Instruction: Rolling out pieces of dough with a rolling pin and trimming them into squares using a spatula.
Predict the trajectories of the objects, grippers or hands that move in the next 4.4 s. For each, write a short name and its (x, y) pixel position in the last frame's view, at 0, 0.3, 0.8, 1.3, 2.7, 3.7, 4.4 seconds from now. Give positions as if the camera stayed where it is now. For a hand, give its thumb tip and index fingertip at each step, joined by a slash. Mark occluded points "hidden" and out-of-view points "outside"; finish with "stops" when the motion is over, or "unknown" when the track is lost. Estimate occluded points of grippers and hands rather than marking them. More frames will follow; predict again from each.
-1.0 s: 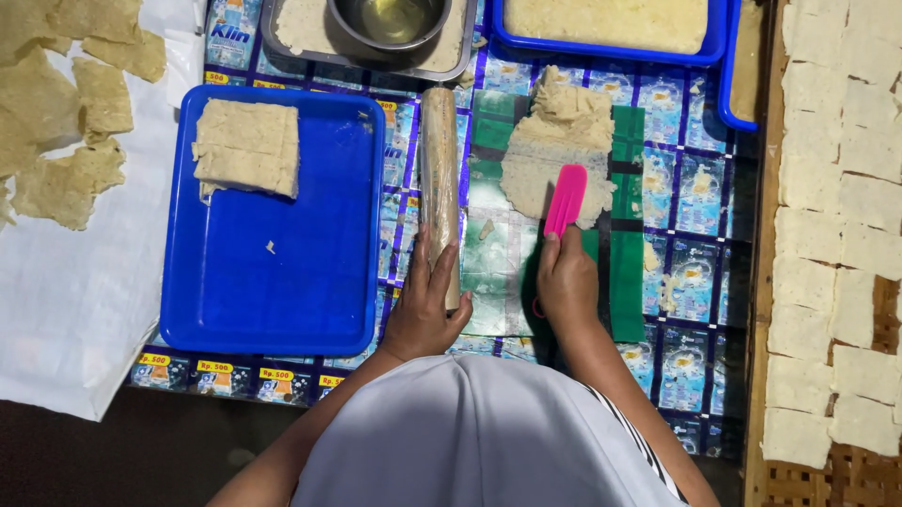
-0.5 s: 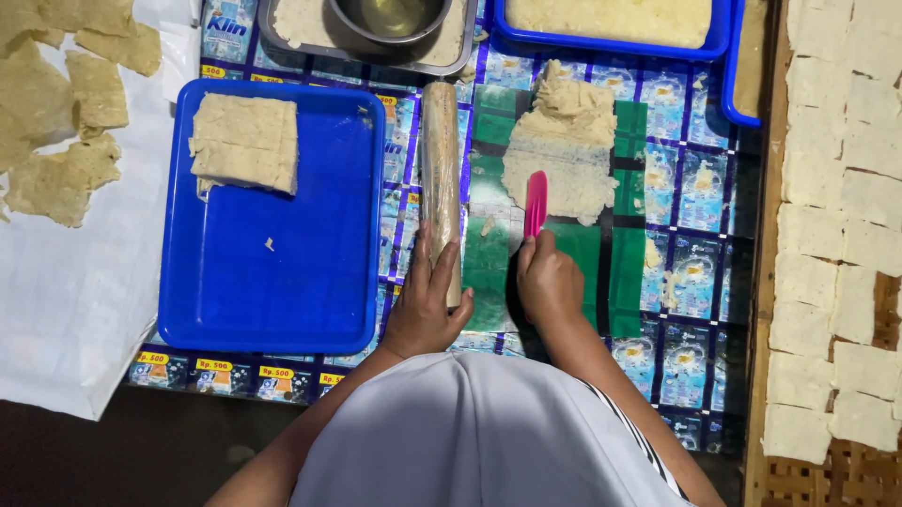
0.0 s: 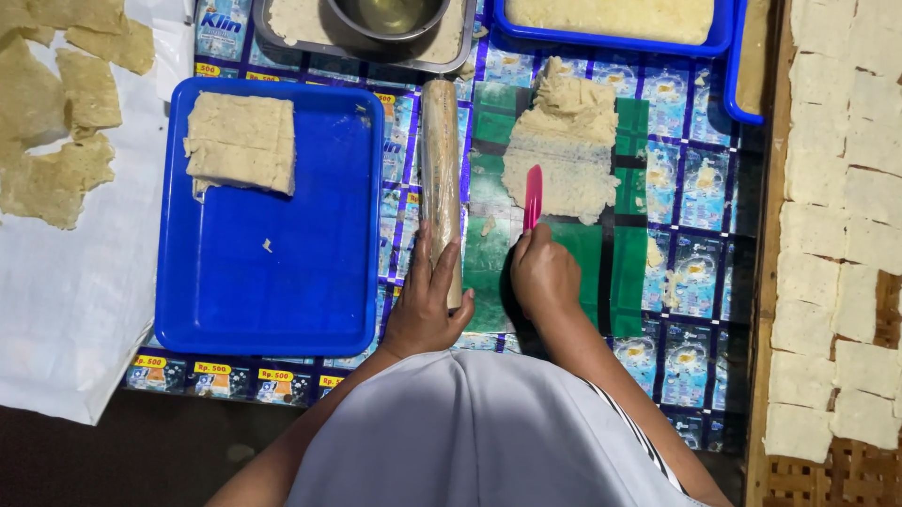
pink plastic spatula: (530, 227) (529, 214) (527, 204) (619, 233) (605, 212) (672, 245) (629, 197)
right hand: (525, 235)/(531, 250) (525, 220)/(531, 237) (523, 210)/(527, 229) (613, 239)/(617, 257) (600, 217)/(604, 235) (667, 251)/(678, 254) (638, 205)/(638, 199)

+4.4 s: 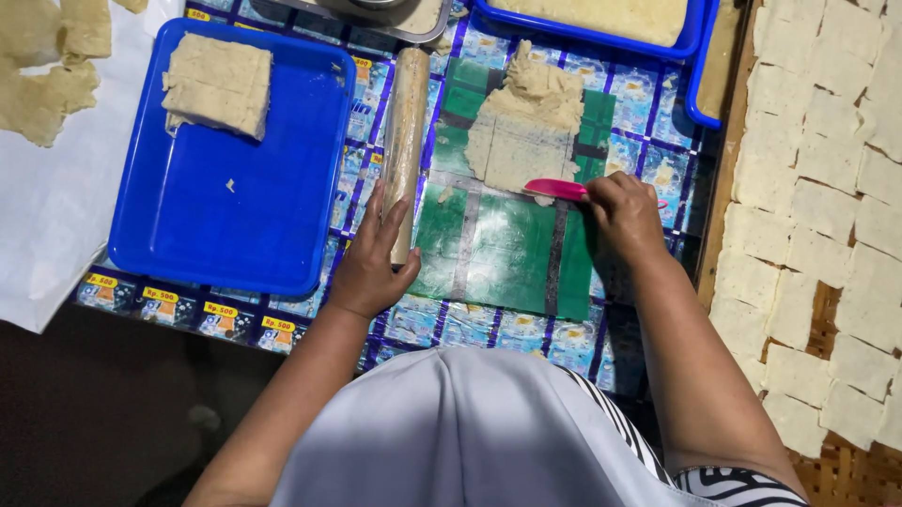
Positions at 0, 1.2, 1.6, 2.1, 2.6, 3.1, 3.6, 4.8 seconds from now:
pink plastic spatula: (582, 193) (534, 182) (639, 160) (633, 166) (599, 152) (556, 139) (623, 178) (509, 247)
right hand: (590, 202)/(590, 195) (545, 192)/(541, 189) (646, 169)/(644, 169) (642, 167)/(639, 172) (605, 157)/(609, 162) (560, 149)/(566, 146) (617, 178)/(613, 188) (501, 238)/(500, 250)

